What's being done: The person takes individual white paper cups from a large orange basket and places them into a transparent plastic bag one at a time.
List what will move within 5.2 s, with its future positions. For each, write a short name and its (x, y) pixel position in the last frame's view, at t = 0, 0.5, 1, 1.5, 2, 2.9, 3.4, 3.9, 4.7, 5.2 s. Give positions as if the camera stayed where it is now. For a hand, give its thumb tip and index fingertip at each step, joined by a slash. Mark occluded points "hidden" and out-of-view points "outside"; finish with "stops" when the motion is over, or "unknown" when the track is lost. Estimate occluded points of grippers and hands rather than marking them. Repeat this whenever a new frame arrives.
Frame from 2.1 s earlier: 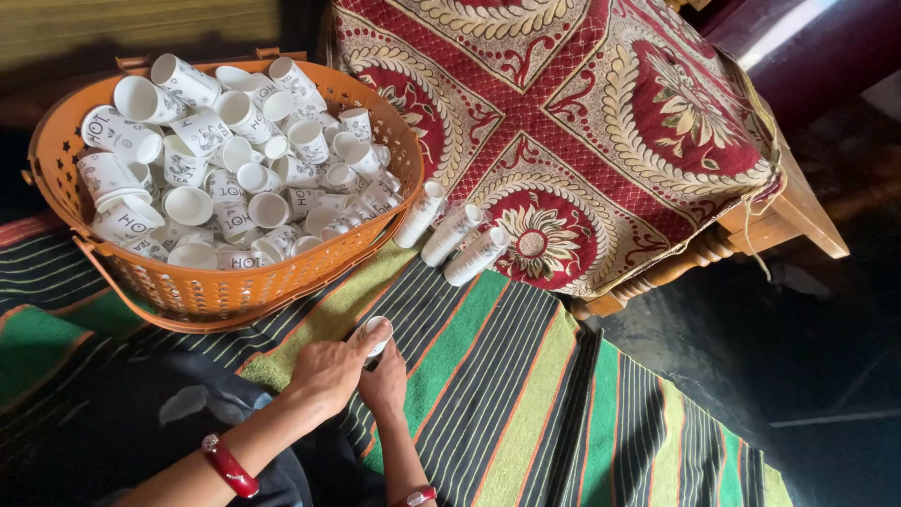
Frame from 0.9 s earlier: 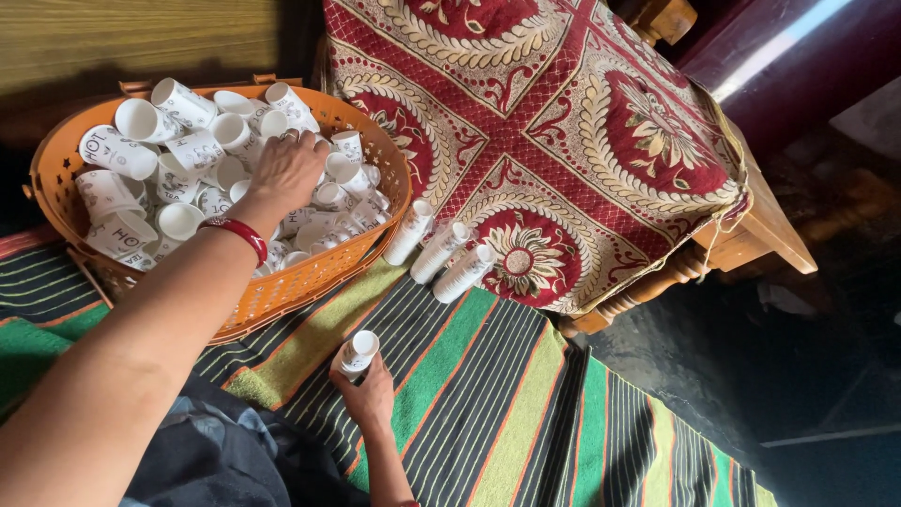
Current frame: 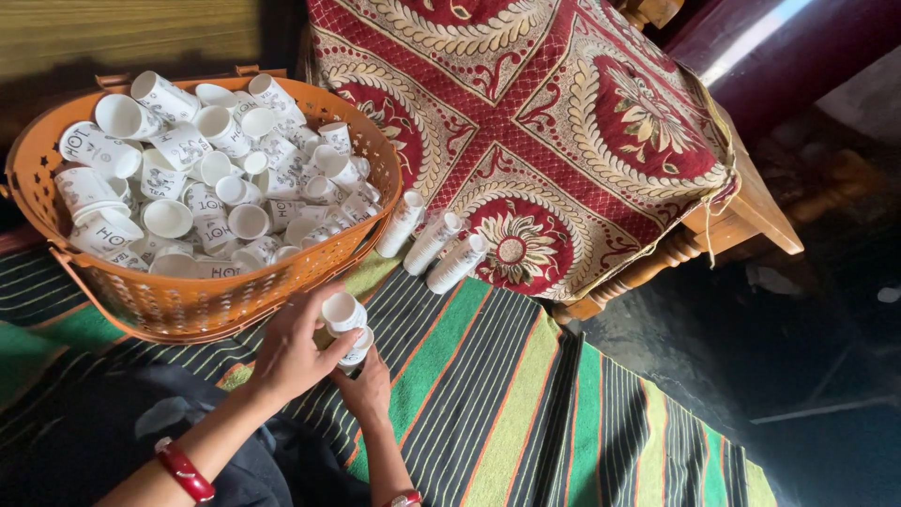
white paper cup: (342, 313) (361, 328) (363, 340) (362, 340) hidden hidden hidden hidden hidden hidden
white paper cup: hidden hidden hidden hidden hidden hidden (345, 171) (330, 291) (366, 338) (362, 342)
left hand: (356, 330)/(339, 284) (367, 348)/(367, 300) (364, 356)/(368, 316) (361, 358)/(365, 318) (371, 266)/(362, 231) (345, 191)/(351, 162) (327, 186)/(335, 153) (347, 313)/(323, 264) (372, 355)/(371, 318) (365, 360)/(363, 328)

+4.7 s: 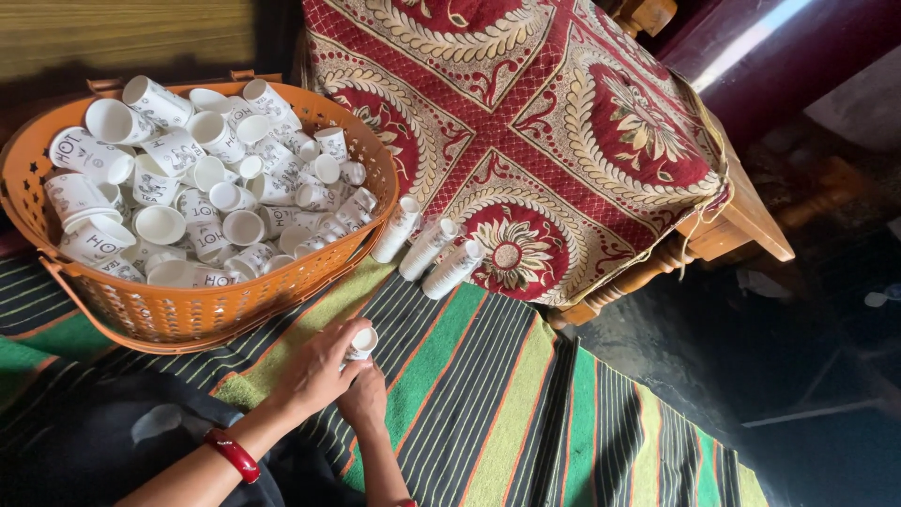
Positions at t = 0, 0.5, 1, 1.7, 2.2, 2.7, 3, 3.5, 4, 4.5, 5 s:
white paper cup: hidden hidden hidden (327, 162) (328, 170) (355, 315) (355, 334) (360, 342) (360, 346) hidden hidden
left hand: (367, 359)/(365, 322) (360, 365)/(357, 332) (353, 210)/(344, 192) (306, 200)/(314, 167) (326, 184)/(319, 147) (355, 324)/(347, 282) (362, 343)/(361, 305) (365, 355)/(364, 320) (365, 358)/(363, 326) (368, 333)/(366, 291) (321, 177)/(337, 155)

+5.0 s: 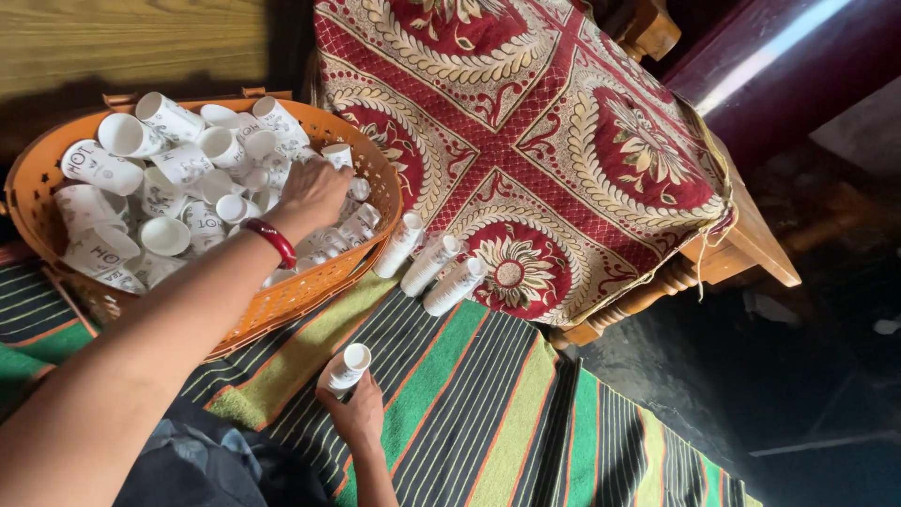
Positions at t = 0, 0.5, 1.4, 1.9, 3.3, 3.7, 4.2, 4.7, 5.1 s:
white paper cup: hidden (332, 188) (338, 275) (352, 338) hidden hidden hidden hidden hidden
white paper cup: hidden hidden hidden hidden hidden hidden (269, 158) (310, 253) (343, 335)
left hand: (321, 200)/(337, 178) (321, 211)/(326, 204) (343, 292)/(326, 258) (354, 352)/(345, 313) (305, 219)/(293, 224) (231, 165)/(220, 134) (237, 155)/(256, 142) (300, 271)/(308, 230) (352, 353)/(332, 308)

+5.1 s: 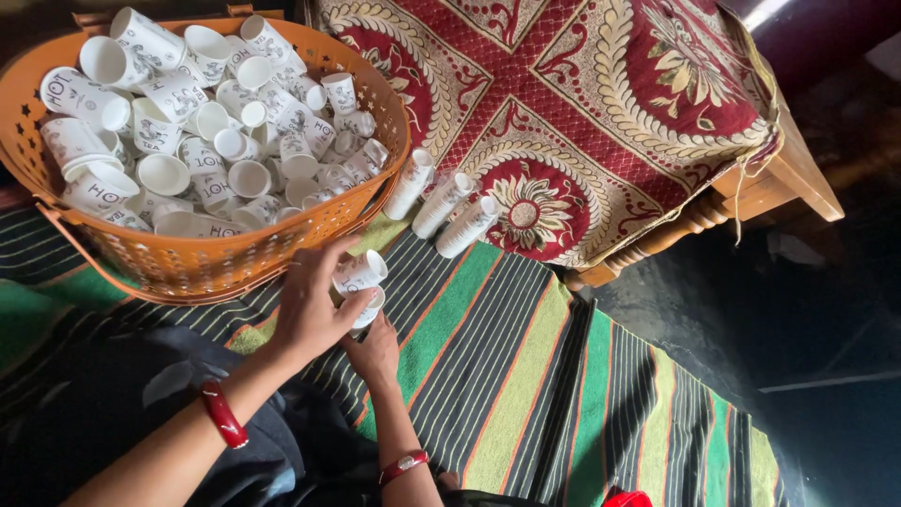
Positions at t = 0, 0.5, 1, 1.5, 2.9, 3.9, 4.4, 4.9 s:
stack of white paper cups: (363, 311) (371, 303) (364, 303) (366, 304) (373, 295) (397, 308) stops
white paper cup: (360, 272) (372, 295) hidden hidden hidden hidden hidden hidden
white paper cup: hidden hidden hidden hidden hidden hidden (406, 132) (438, 284)
left hand: (370, 290)/(349, 243) (373, 317)/(385, 281) (367, 132)/(337, 107) (321, 162)/(305, 151) (373, 309)/(387, 282) (379, 327)/(382, 303) stops
right hand: (337, 330)/(362, 306) (348, 326)/(355, 311) (335, 324)/(363, 304) (337, 326)/(365, 303) (350, 318)/(364, 309) (384, 178)/(374, 163) (391, 143)/(427, 118) (427, 295)/(463, 272)

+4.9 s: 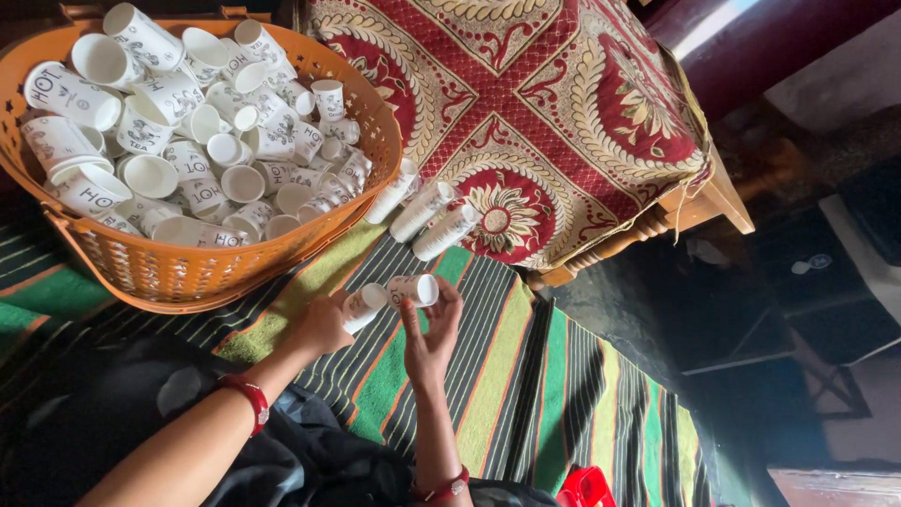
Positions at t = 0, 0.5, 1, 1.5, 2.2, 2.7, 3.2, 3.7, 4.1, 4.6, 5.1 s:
stack of white paper cups: (362, 307) (366, 305) (367, 293) (363, 291) (372, 287) (373, 290) (375, 289) (373, 295) (369, 304) (375, 301) (385, 298)
white paper cup: (414, 292) (390, 292) (391, 281) (380, 284) hidden hidden hidden hidden hidden hidden hidden
white paper cup: hidden hidden hidden hidden hidden hidden (361, 141) (433, 228) (402, 300) (396, 296) (419, 294)
left hand: (351, 335)/(351, 306) (350, 341)/(348, 304) (357, 325)/(350, 291) (371, 314)/(352, 282) (376, 309)/(362, 277) (375, 308)/(366, 279) (378, 312)/(367, 281) (375, 319)/(365, 285) (364, 332)/(358, 304) (346, 328)/(349, 306) (351, 333)/(356, 292)
right hand: (403, 303)/(437, 279) (382, 298)/(401, 279) (383, 288)/(403, 273) (368, 300)/(389, 273) (382, 145)/(388, 134) (368, 177)/(380, 153) (346, 154)/(379, 128) (415, 232)/(445, 211) (390, 309)/(419, 282) (380, 306)/(412, 279) (405, 300)/(439, 278)

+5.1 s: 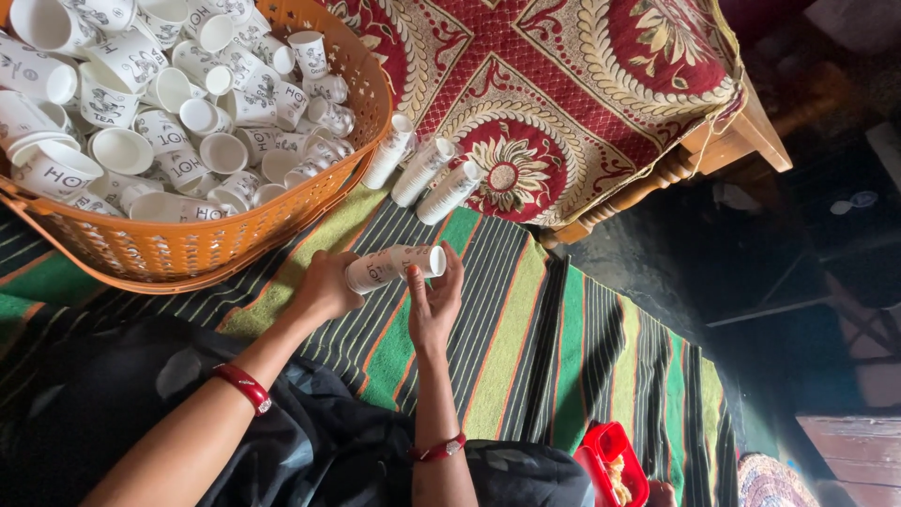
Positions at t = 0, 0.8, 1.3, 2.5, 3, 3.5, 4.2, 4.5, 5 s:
stack of white paper cups: (391, 268) (376, 277) (370, 269) (358, 267) (354, 266) (339, 258) (354, 274) stops
transparent plastic bag: hidden hidden hidden hidden hidden hidden (363, 227) (382, 260) (367, 253)
left hand: (359, 305)/(361, 264) (325, 292)/(327, 275) (340, 291)/(340, 257) unknown
right hand: (411, 268)/(446, 244) (391, 272)/(421, 253) (377, 271)/(406, 253) (332, 272)/(361, 259) (327, 272)/(354, 256) (320, 272)/(354, 250) (483, 257)/(446, 225) (470, 237)/(452, 217) (483, 253)/(479, 257)

